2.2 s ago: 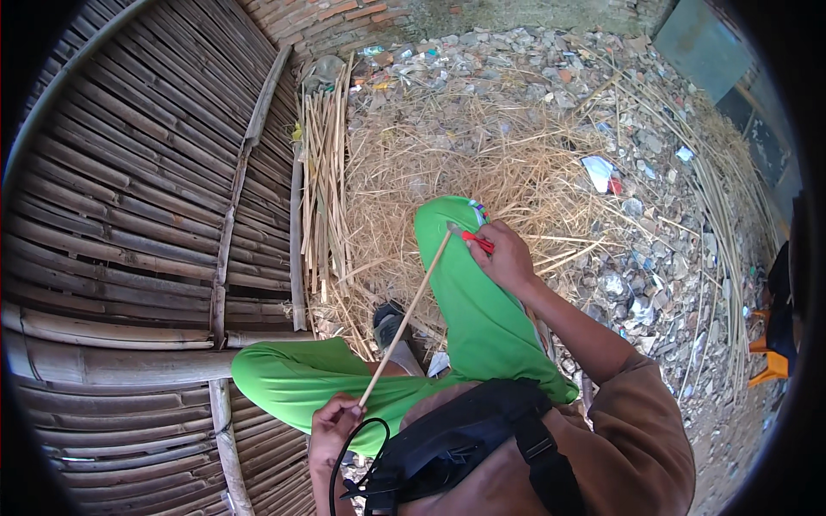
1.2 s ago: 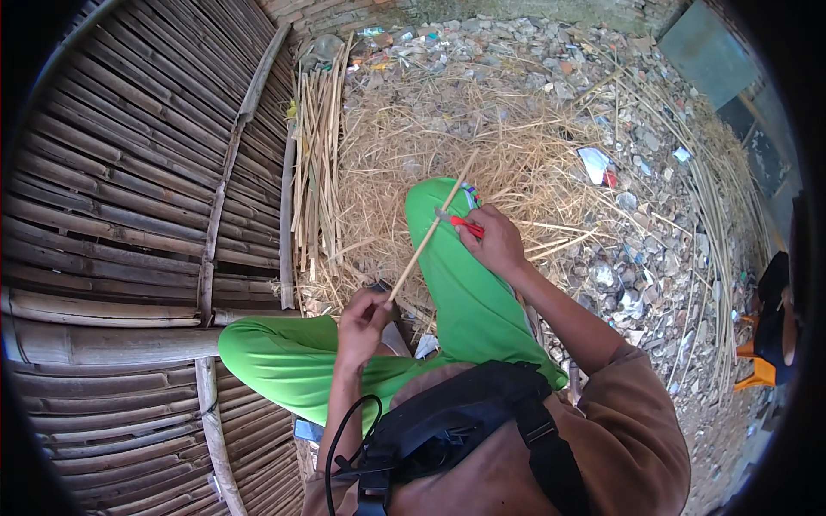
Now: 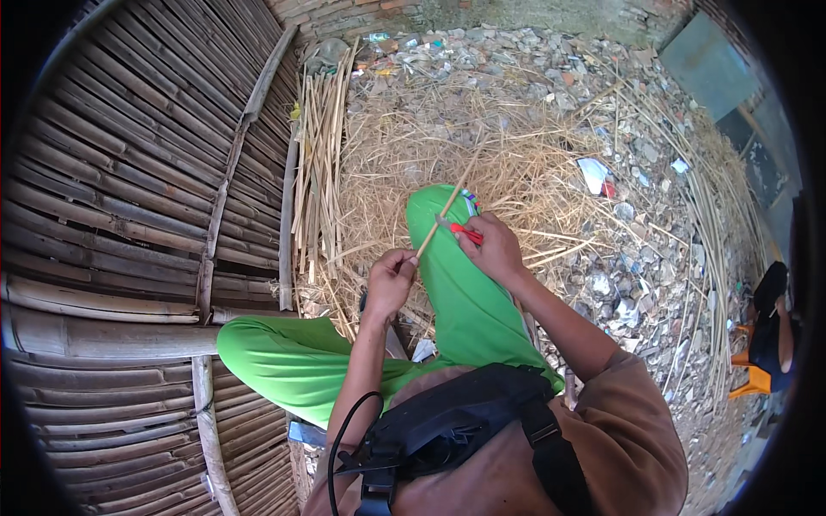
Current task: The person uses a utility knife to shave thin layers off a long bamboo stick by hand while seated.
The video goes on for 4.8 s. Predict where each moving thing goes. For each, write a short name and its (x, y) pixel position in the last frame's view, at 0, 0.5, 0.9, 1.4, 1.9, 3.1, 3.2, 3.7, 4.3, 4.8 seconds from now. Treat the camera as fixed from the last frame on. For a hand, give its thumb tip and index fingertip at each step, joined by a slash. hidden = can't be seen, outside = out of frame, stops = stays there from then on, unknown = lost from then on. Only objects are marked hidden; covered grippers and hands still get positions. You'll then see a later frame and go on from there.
thin bamboo stick: (445, 209) (412, 266) (400, 273) (452, 195) (408, 281) (401, 283) (401, 283) (457, 194) (390, 296) (443, 217)
left hand: (414, 262)/(419, 262) (354, 355)/(360, 349) (342, 353)/(346, 348) (418, 256)/(423, 255) (353, 367)/(360, 361) (342, 363)/(350, 358) (343, 367)/(351, 362) (417, 260)/(419, 256) (335, 377)/(338, 372) (393, 289)/(393, 285)

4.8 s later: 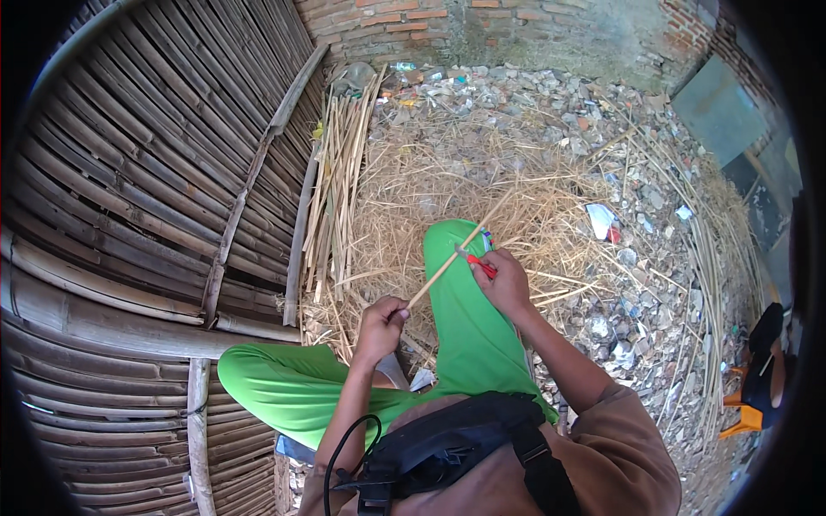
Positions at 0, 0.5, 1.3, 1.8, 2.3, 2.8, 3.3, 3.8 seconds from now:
thin bamboo stick: (457, 253) (409, 309) (409, 310) (422, 294) (400, 321) (424, 292) (418, 298) (355, 287)
red utility knife: (480, 264) (484, 265) (481, 267) (480, 265) (484, 265) (482, 266) (475, 267) (526, 207)
left hand: (402, 317)/(402, 314) (342, 381)/(345, 375) (340, 385)/(344, 379) (354, 370)/(359, 362) (329, 399)/(333, 393) (359, 363)/(362, 358) (351, 378)/(353, 374) (314, 392)/(317, 388)
right hand: (476, 268)/(485, 269) (482, 269)/(491, 269) (478, 271)/(486, 271) (475, 270)/(483, 269) (480, 267)/(488, 265) (477, 270)/(487, 270) (473, 271)/(482, 269) (520, 213)/(525, 220)

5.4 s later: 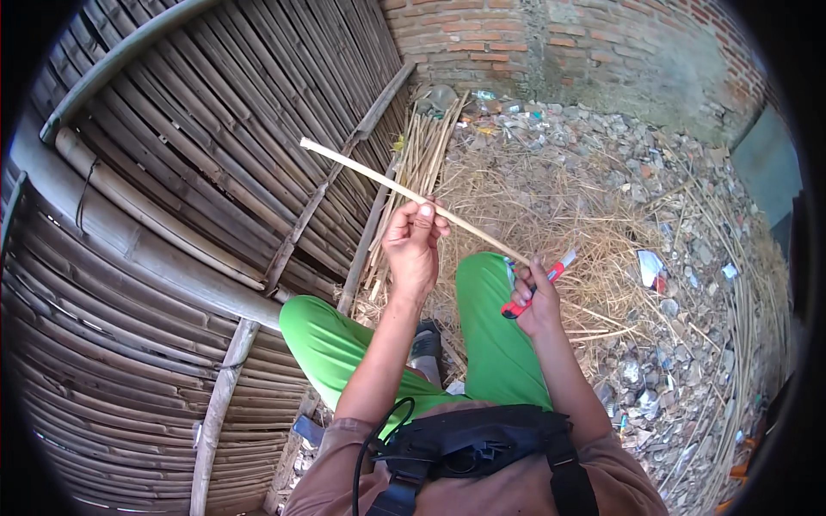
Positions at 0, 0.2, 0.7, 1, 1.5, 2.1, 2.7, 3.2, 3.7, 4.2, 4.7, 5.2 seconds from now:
thin bamboo stick: (417, 199) (424, 193) (476, 306) (479, 303) (496, 269) (454, 327) (502, 262) (469, 308) (473, 300) (498, 273) (455, 321) (485, 285)
red utility knife: (542, 283) (528, 308) (526, 287) (514, 288) stops
left hand: (425, 205)/(428, 197) (431, 203)/(438, 199) (472, 309)/(480, 309) (454, 336)/(459, 336) (467, 321)/(472, 324) (388, 394)/(395, 396) (466, 310)/(470, 316) (407, 372)/(413, 374) (414, 358)/(420, 363) (447, 323)/(452, 324) (383, 385)/(391, 384) (436, 342)/(437, 343)
right hand: (538, 257)/(533, 269) (517, 292)/(516, 304) (522, 291)/(526, 279) (514, 291)/(514, 284) (511, 293)/(509, 288) stops

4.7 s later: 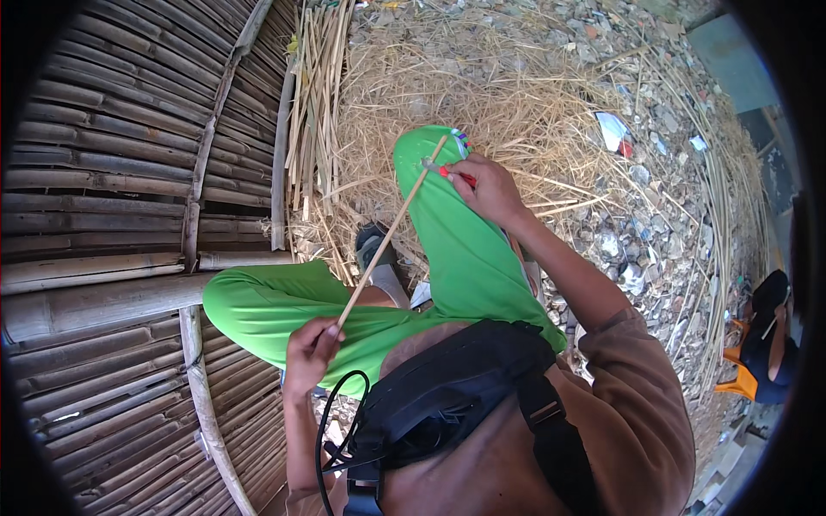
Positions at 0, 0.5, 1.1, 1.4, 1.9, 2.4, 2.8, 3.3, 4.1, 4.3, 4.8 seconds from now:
thin bamboo stick: (392, 231) (417, 177) (421, 177) (399, 220) (405, 206) (437, 144) (417, 181) (375, 266) (344, 179) (377, 149) (406, 132)
red utility knife: (454, 175) (451, 176) (452, 178) (452, 177) (455, 176) (452, 180) (452, 177) (457, 177) (450, 109) (433, 78) (483, 144)
left hand: (335, 332)/(343, 328) (377, 263)/(379, 262) (376, 265)/(380, 262) (351, 319)/(356, 312) (359, 301)/(363, 294) (401, 219)/(403, 216) (375, 271)/(379, 267) (327, 365)/(329, 356) (337, 316)/(342, 303) (362, 294)/(369, 275) (393, 271)/(405, 244)
right hand: (453, 180)/(451, 174) (451, 179)/(448, 174) (451, 182)/(449, 178) (452, 181)/(449, 176) (453, 178)/(452, 173) (451, 183)/(450, 178) (451, 180)/(450, 177) (454, 180)/(453, 174) (444, 116)/(457, 99) (433, 102)/(442, 81) (478, 139)/(480, 148)

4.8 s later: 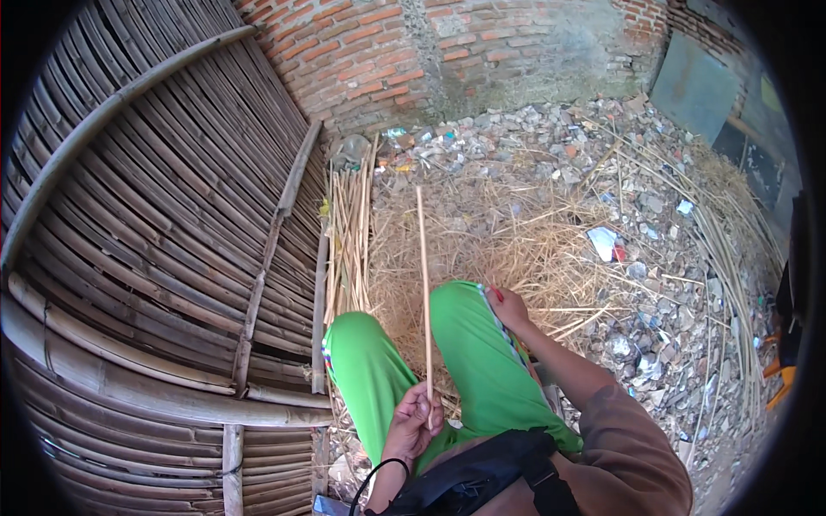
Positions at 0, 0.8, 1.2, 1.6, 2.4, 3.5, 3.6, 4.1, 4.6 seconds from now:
thin bamboo stick: (426, 297) (481, 323) (475, 316) (472, 316) (460, 295) (458, 289) (459, 283) (453, 296) (439, 351)
red utility knife: (492, 293) (487, 313) (488, 308) (490, 309) (469, 264) (471, 314) stops
left hand: (422, 403)/(431, 382) (463, 383)/(470, 378) (460, 383)/(468, 374) (459, 384)/(468, 374) (452, 381)/(463, 375) (448, 347)/(454, 351) (448, 339)/(454, 344) (436, 357)/(440, 363) (408, 424)/(414, 428)
right hand: (487, 290)/(491, 296) (477, 311)/(483, 311) (479, 310)/(485, 313) (481, 311)/(487, 311) (450, 265)/(458, 272) (471, 317)/(483, 310) (471, 318)/(483, 312) (465, 323)/(475, 319) (469, 319)/(478, 315)

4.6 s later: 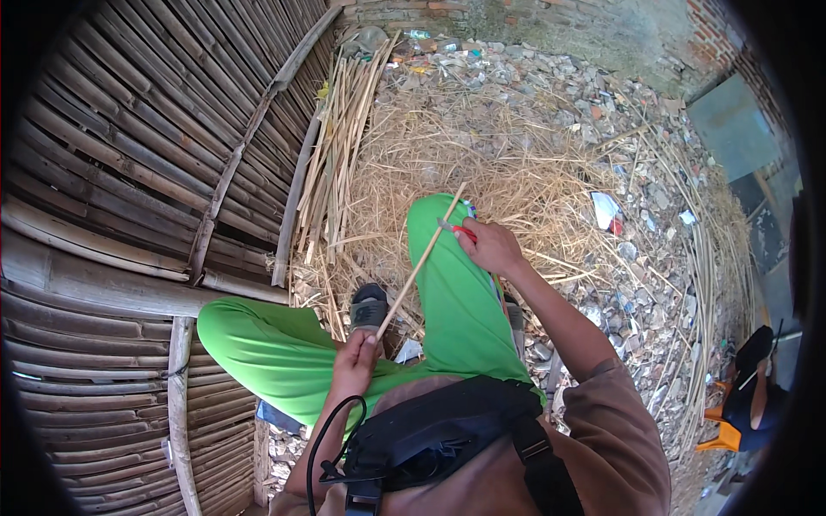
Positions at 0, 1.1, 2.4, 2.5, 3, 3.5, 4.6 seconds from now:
thin bamboo stick: (421, 263) (444, 222) (442, 227) (432, 245) (412, 273) (450, 211) (455, 199)
left hand: (372, 339)/(377, 345) (413, 287)/(409, 293) (404, 298)/(404, 305) (392, 319)/(392, 327) (368, 353)/(370, 360) (407, 276)/(407, 286) (419, 250)/(423, 261)

